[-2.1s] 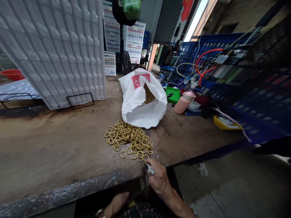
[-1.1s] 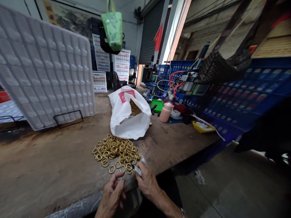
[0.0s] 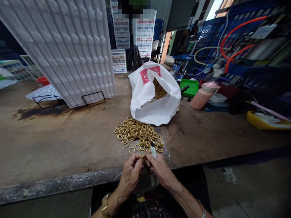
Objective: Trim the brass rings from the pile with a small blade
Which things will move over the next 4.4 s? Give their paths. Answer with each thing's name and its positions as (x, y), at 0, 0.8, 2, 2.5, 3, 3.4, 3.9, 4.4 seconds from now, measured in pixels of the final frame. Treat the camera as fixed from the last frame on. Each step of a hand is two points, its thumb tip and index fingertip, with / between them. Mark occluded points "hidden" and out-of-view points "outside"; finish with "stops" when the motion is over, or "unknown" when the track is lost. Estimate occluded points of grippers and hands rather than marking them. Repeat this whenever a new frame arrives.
small knife with white-wrapped handle: (153, 151) (152, 155) (143, 153) (130, 149) (130, 151) (135, 150) (136, 154) (134, 161)
brass ring: (143, 158) (134, 160) (131, 165) (115, 173) hidden hidden hidden hidden
brass ring: (132, 151) (132, 151) (132, 151) (131, 154) (130, 158) (130, 161) (129, 161) (126, 159)
left hand: (145, 158)/(145, 162) (134, 159)/(136, 163) (129, 166)/(133, 173) (115, 163)/(117, 164) (120, 160)/(121, 161) (128, 164)/(130, 163) (128, 161)/(129, 167) (125, 159)/(126, 164)
right hand: (145, 152)/(147, 158) (145, 152)/(145, 158) (147, 156)/(142, 153) (133, 151)/(131, 147) (132, 152)/(130, 151) (129, 154)/(129, 157) (129, 154)/(132, 160) (136, 164)/(132, 165)

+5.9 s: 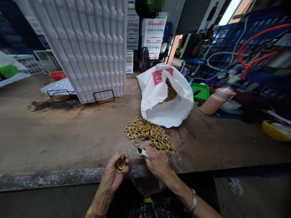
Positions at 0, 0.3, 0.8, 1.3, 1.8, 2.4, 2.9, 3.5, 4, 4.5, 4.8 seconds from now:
small knife with white-wrapped handle: (145, 153) (143, 151) (141, 148) (139, 148) (145, 150) (147, 149) (145, 156) (143, 159) (140, 162) (160, 153) (169, 158)
brass ring: (140, 154) (140, 154) (140, 154) (138, 152) (139, 159) (141, 161) (138, 159) (136, 157) (133, 159) (141, 165) (138, 162)
left hand: (122, 154)/(123, 157) (122, 153)/(121, 157) (130, 156)/(130, 160) (130, 156)/(129, 160) (136, 157)/(136, 151) (138, 163)/(138, 161) (139, 159)/(139, 164) (136, 157)/(137, 164) (136, 160)/(136, 165) (137, 165)/(136, 173) (137, 160)/(138, 165)
right hand: (147, 155)/(143, 153) (142, 153)/(142, 149) (143, 152)/(141, 149) (140, 151)/(139, 146) (139, 154)/(139, 156) (140, 153)/(141, 157) (140, 155)/(144, 161) (143, 161)/(141, 162) (143, 166)/(140, 166) (161, 155)/(158, 155) (168, 158)/(167, 155)

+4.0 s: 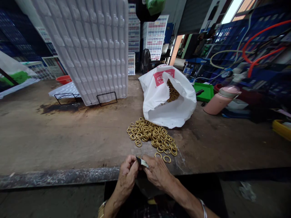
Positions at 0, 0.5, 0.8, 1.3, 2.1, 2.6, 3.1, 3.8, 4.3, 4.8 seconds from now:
small knife with white-wrapped handle: (143, 163) (163, 154) (172, 159) (169, 158) (154, 157) (156, 158) (148, 165) (162, 156) (156, 160) (156, 159)
brass ring: (136, 159) (143, 165) (140, 161) (143, 171) hidden hidden hidden hidden hidden hidden
brass ring: (158, 156) (158, 156) (158, 156) (158, 156) (147, 162) (146, 162) (143, 160) (142, 161) (138, 169) (138, 175)
left hand: (139, 160)/(139, 166) (139, 164)/(139, 173) (139, 160)/(141, 165) (144, 160)/(144, 165) (147, 162)/(147, 168) (143, 160)/(144, 166) (142, 159)/(142, 165) (138, 158)/(143, 167) (139, 160)/(141, 156) (141, 159)/(140, 165)
right hand: (146, 166)/(143, 166) (164, 156)/(161, 156) (171, 159)/(170, 156) (167, 158)/(165, 158) (148, 155)/(150, 164) (149, 155)/(149, 161) (152, 168)/(146, 167) (161, 157)/(160, 157) (155, 162)/(155, 160) (156, 163)/(154, 160)

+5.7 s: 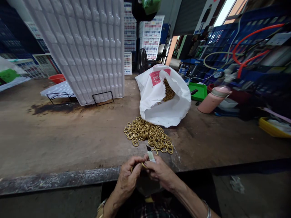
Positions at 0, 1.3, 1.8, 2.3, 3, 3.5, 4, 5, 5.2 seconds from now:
small knife with white-wrapped handle: (151, 155) (148, 158) (148, 158) (148, 159) (150, 158) (151, 158) (146, 165) (173, 150) (171, 149)
brass ring: (145, 165) (139, 163) (139, 164) (138, 166) (138, 170) (143, 165) (143, 157) (145, 162) (144, 164)
left hand: (143, 163)/(146, 163) (142, 161)/(142, 168) (142, 161)/(141, 168) (142, 162)/(141, 169) (141, 163)/(142, 169) (141, 162)/(142, 169) (140, 160)/(140, 166) (137, 161)/(138, 164) (138, 162)/(138, 159)
right hand: (143, 163)/(146, 161) (143, 159)/(144, 165) (143, 158)/(143, 165) (141, 159)/(143, 165) (144, 158)/(145, 168) (145, 158)/(143, 164) (148, 168)/(144, 168) (172, 150)/(171, 147) (170, 150)/(170, 144)

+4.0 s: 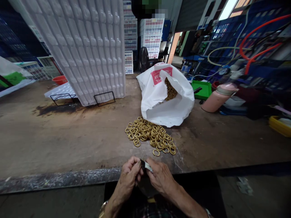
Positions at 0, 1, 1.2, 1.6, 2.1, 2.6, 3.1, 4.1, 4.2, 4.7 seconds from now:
small knife with white-wrapped handle: (147, 166) (176, 150) (174, 150) (174, 149) (168, 152) (169, 149) (166, 152) (156, 162) (156, 161) (157, 159)
brass ring: (141, 162) (139, 164) (138, 165) (137, 171) hidden hidden hidden hidden hidden hidden
brass ring: (156, 153) (156, 153) (156, 153) (156, 153) (156, 153) (156, 153) (156, 153) (150, 168) stops
left hand: (141, 160)/(141, 167) (139, 162)/(139, 165) (139, 163)/(139, 160) (140, 162)/(141, 167) (141, 159)/(141, 164) (143, 159)/(143, 161) (143, 160)/(141, 163) (149, 165)/(150, 169) stops
right hand: (150, 169)/(145, 169) (174, 151)/(173, 148) (172, 151)/(172, 145) (174, 152)/(172, 147) (166, 152)/(163, 148) (165, 148)/(163, 145) (164, 152)/(161, 148) (149, 161)/(153, 168) (150, 160)/(153, 167) (152, 159)/(153, 165)

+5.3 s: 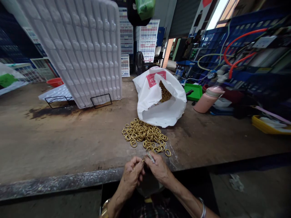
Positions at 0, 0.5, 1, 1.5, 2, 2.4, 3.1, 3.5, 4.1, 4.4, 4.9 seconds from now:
small knife with white-wrapped handle: (151, 157) (151, 158) (151, 158) (152, 158) (153, 159) (148, 163) (157, 158) (171, 151) (171, 148) (169, 149) (166, 151)
brass ring: (143, 160) (143, 161) (141, 167) (143, 166) (143, 164) (143, 164) (146, 164) (151, 162) (154, 160) hidden hidden
brass ring: hidden hidden hidden hidden hidden hidden (150, 159) (150, 159) (150, 159) (150, 159) (156, 150)
left hand: (145, 160)/(143, 169) (144, 160)/(144, 168) (144, 162)/(143, 170) (144, 163)/(145, 170) (142, 161)/(141, 169) (142, 160)/(141, 168) (139, 162)/(140, 170) (144, 159)/(145, 159) (146, 157)/(146, 161) (149, 156)/(148, 158) (155, 149)/(153, 150)
right hand: (145, 156)/(148, 163) (145, 157)/(148, 163) (145, 159)/(148, 165) (146, 158)/(148, 165) (147, 157)/(148, 164) (150, 166)/(146, 167) (160, 161)/(155, 158) (171, 153)/(171, 152) (172, 152)/(171, 151) (170, 153)/(168, 149) (162, 150)/(161, 148)

